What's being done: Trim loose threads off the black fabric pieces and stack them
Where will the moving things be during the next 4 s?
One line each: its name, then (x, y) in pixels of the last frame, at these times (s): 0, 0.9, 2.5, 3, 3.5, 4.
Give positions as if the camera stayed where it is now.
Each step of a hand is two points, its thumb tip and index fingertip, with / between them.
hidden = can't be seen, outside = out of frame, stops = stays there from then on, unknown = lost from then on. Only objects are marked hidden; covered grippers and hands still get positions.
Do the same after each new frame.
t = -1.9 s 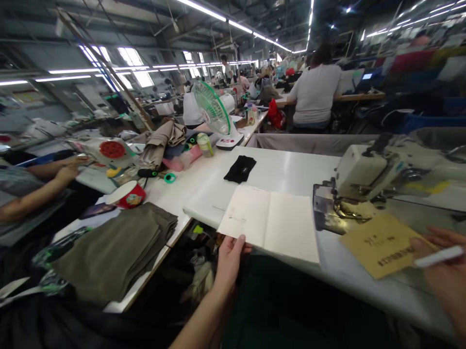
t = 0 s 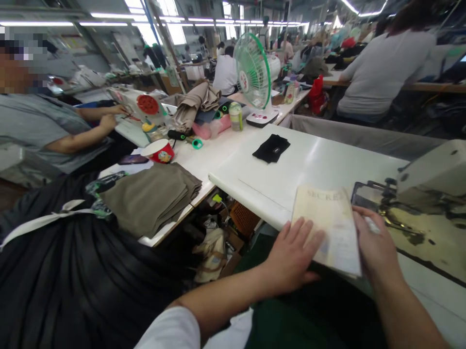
cream paper notebook: (326, 228) (245, 238) hidden hidden hidden hidden
white pen: hidden (290, 250) (333, 223) (356, 228) hidden hidden
left hand: (321, 276)/(321, 232) (222, 246)/(227, 239) unknown

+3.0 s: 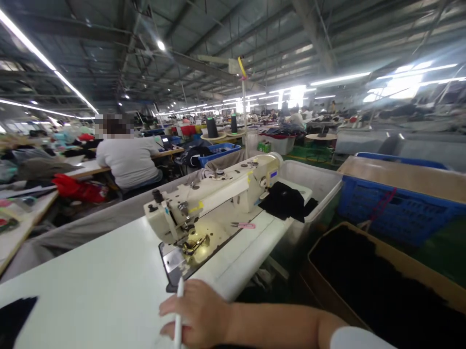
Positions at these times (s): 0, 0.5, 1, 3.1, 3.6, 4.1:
white pen: (178, 312) (305, 199) (305, 193) (285, 212) (270, 245) (241, 310)
large stack of black fabric pieces: (285, 202) (285, 202) (286, 198) hidden outside (116, 322)
right hand: (160, 339)/(162, 314) (301, 195)/(302, 193) (301, 191)/(302, 190) (288, 211)/(285, 212) unknown

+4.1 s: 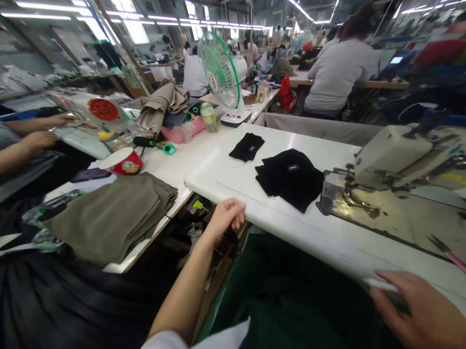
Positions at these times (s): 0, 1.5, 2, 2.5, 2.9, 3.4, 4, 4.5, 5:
pink thread snips: (449, 254) (449, 254) (449, 254) (449, 254) (449, 254) (454, 248) (460, 240) (361, 233) (385, 232)
black fabric piece with label: (247, 147) (247, 147) (247, 147) (247, 147) (247, 147) (241, 138) (288, 156) (313, 220) (311, 211)

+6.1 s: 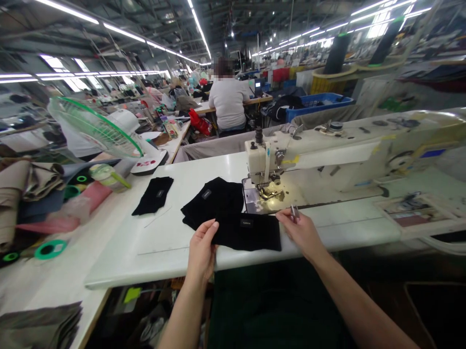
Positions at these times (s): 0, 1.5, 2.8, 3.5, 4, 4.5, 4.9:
pink thread snips: (295, 213) (284, 219) (270, 218) (264, 212) (264, 216) stops
left hand: (221, 223)/(217, 221) (259, 218)/(261, 216) stops
right hand: (277, 213)/(278, 219) (271, 215)/(272, 209) (268, 217)/(264, 209) (265, 218)/(261, 209) stops

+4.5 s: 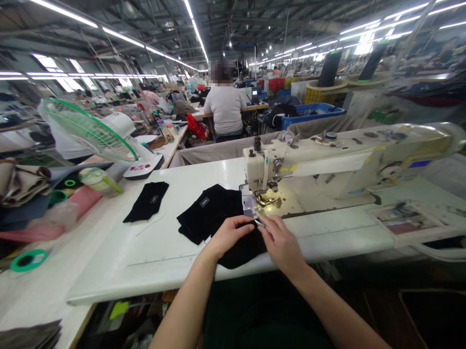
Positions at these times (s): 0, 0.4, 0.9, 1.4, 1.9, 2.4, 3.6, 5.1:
pink thread snips: (261, 224) (260, 226) (260, 226) (258, 220) (254, 231) (255, 225) (257, 230) (259, 228)
black fabric piece with label: (245, 245) (244, 246) (243, 248) (242, 253) (240, 260) (245, 258) (246, 258) (250, 255)
left hand: (256, 227)/(258, 222) (256, 227)/(257, 223) (256, 228)/(257, 224) (254, 232)/(256, 225) (250, 239)/(252, 229) (253, 240)/(256, 230) stops

